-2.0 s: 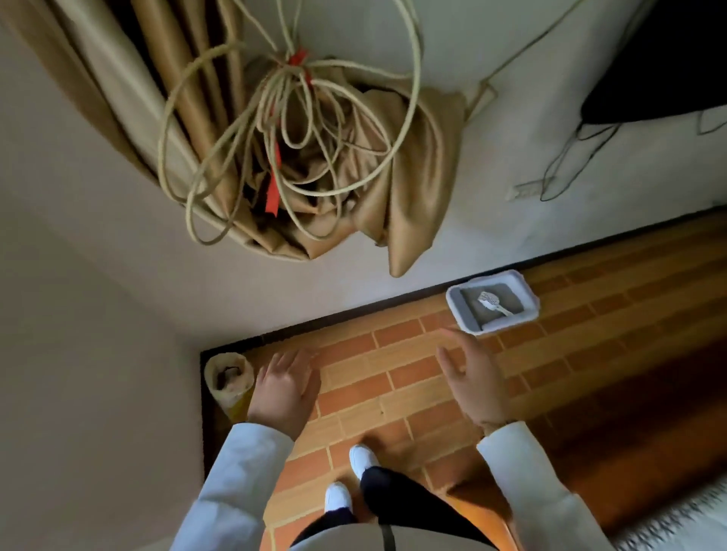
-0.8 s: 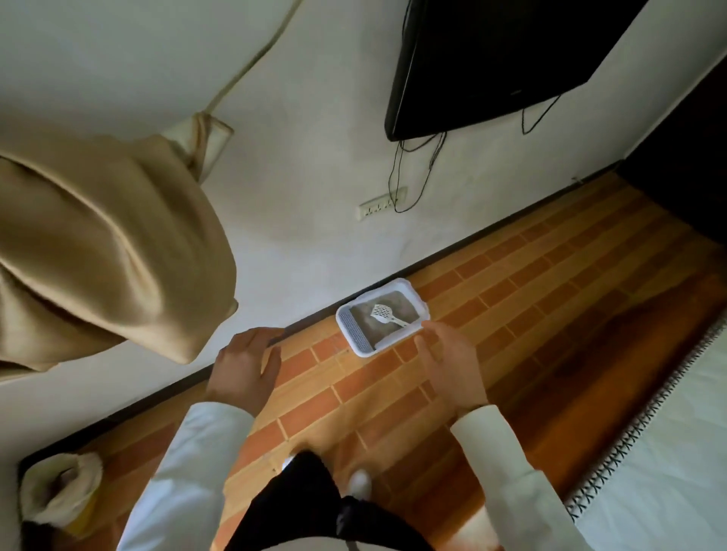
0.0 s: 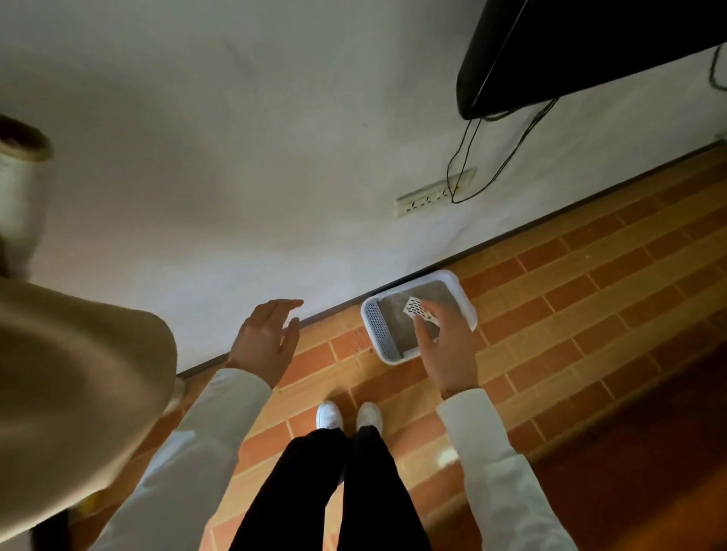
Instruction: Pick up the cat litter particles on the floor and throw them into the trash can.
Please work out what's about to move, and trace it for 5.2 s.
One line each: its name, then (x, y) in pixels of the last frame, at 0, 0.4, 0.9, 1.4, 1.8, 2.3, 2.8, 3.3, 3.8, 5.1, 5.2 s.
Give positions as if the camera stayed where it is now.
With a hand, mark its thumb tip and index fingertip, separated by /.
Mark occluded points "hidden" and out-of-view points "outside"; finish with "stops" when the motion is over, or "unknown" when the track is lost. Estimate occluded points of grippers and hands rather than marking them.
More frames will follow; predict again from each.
loose gray cat litter granules: hidden (354, 339) (354, 339) (354, 339) (354, 339) (354, 339) (354, 339) (354, 339) (354, 339) (320, 359) (320, 359)
left hand: (293, 321)/(300, 305) (319, 317)/(323, 307) (330, 321)/(332, 314) (328, 335)/(329, 327) (320, 338)/(327, 333) (326, 345)/(335, 342) (321, 345)/(330, 340) stops
right hand: (415, 317)/(419, 306) (389, 310)/(392, 304) (372, 317)/(375, 313) (348, 346)/(356, 340) (354, 347)/(360, 345) (339, 346)/(343, 349) (347, 333)/(357, 330) (351, 339)/(354, 338) (349, 343)/(359, 343) (355, 340)/(357, 337) (354, 339)/(356, 337)

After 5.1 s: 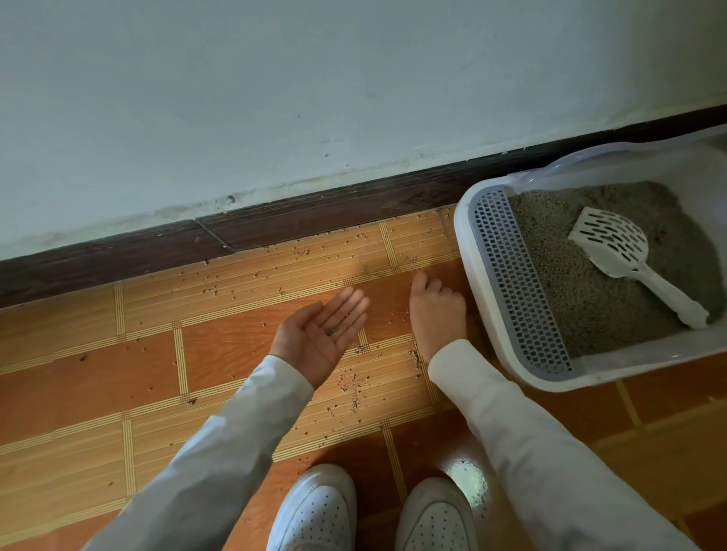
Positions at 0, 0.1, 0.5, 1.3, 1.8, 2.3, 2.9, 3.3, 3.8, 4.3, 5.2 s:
loose gray cat litter granules: (327, 332) (326, 331) (332, 333) (340, 339) (324, 332) (336, 342) (339, 354) (351, 367) (341, 354) (344, 356) (316, 340)
left hand: (333, 305)/(364, 297) (332, 305)/(361, 297) (337, 308)/(367, 301) (344, 311)/(373, 306) (329, 307)/(358, 299) (340, 317)/(368, 309) (346, 329)/(376, 323) (356, 340)/(385, 337) (347, 330)/(377, 325) (351, 333)/(380, 331) (322, 317)/(351, 310)
right hand: (424, 299)/(431, 292) (424, 298)/(432, 292) (385, 304)/(402, 311) (354, 314)/(367, 319) (419, 300)/(437, 302) (368, 320)/(373, 329) (411, 349)/(428, 355) (381, 350)/(390, 358) (431, 334)/(450, 342) (424, 330)/(437, 338) (420, 329)/(438, 331)

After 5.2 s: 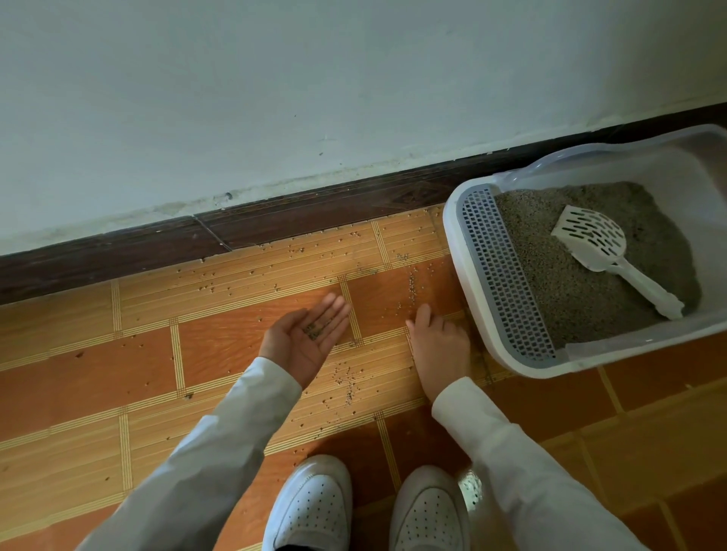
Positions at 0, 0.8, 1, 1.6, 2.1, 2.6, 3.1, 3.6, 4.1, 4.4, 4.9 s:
loose gray cat litter granules: (311, 332) (304, 335) (298, 334) (317, 346) (324, 340) (333, 342) (324, 337) stops
left hand: (317, 311)/(345, 303) (311, 312)/(339, 305) (304, 312)/(332, 302) (324, 324)/(355, 320) (332, 320)/(361, 315) (335, 323)/(364, 318) (329, 318)/(358, 312) stops
right hand: (412, 323)/(429, 325) (343, 367)/(372, 356) (323, 378)/(357, 367) (340, 342)/(351, 352) (419, 323)/(432, 336) (392, 322)/(400, 331) (403, 288)/(425, 285) (365, 299)/(376, 305) (409, 283)/(429, 279) (413, 297)/(418, 293) (400, 304)/(406, 296)

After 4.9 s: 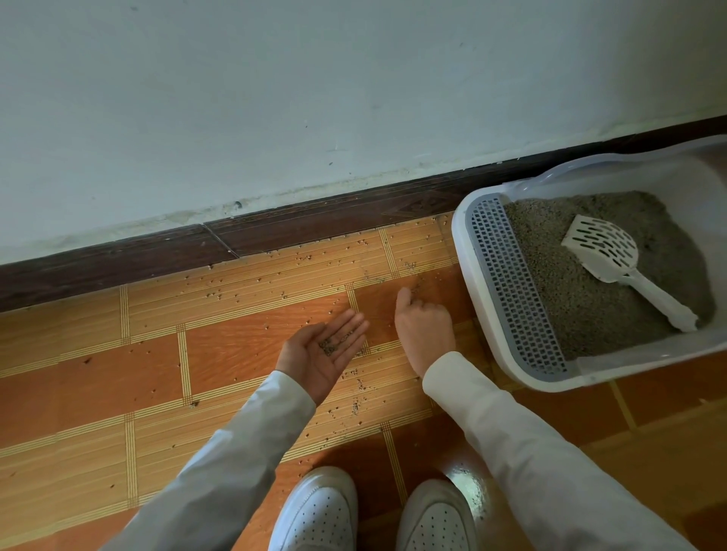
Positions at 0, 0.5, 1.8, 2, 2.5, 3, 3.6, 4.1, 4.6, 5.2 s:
right hand: (407, 313)/(413, 305) (407, 286)/(426, 289) (366, 299)/(382, 309) (420, 284)/(438, 288) (428, 302)/(431, 296) (377, 301)/(388, 309) (417, 320)/(422, 303) (401, 303)/(421, 302) (415, 322)/(420, 323) (425, 328)/(448, 326)

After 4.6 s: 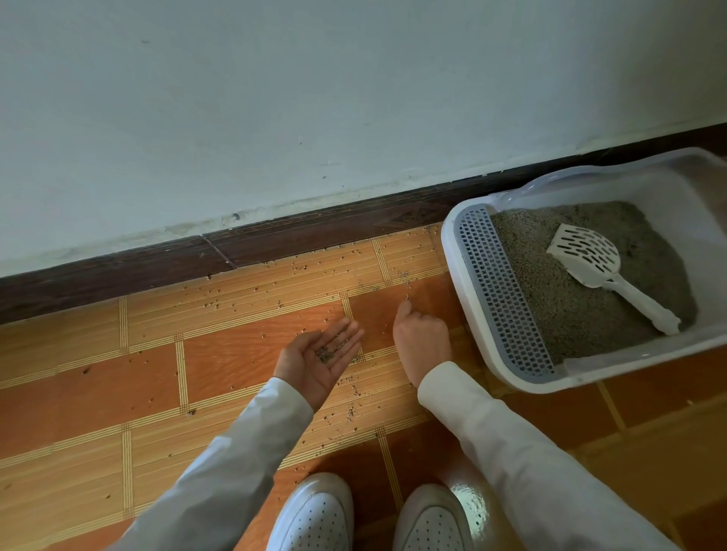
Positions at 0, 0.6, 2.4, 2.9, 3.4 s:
right hand: (409, 328)/(413, 329) (418, 334)/(440, 331) (574, 161)/(522, 114) unknown

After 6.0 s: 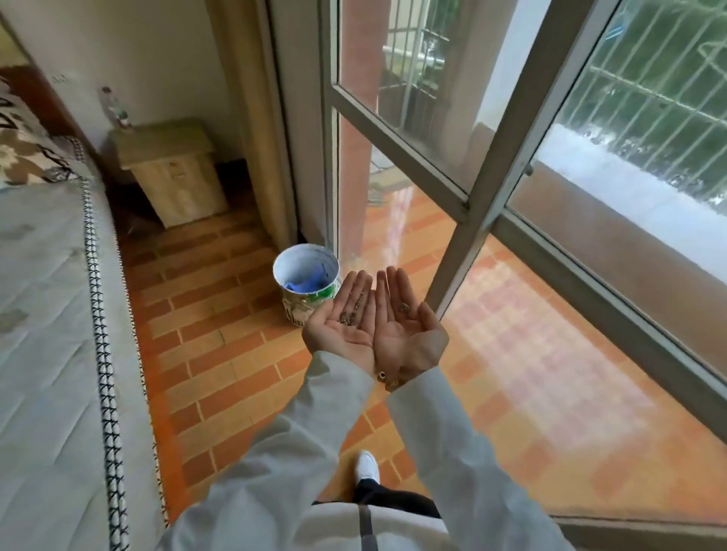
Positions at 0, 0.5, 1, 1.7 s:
loose gray cat litter granules: (350, 316) (314, 211) hidden hidden
left hand: (338, 299)/(363, 277) (303, 203)/(320, 184) (286, 172)/(296, 175) (286, 191)/(285, 185)

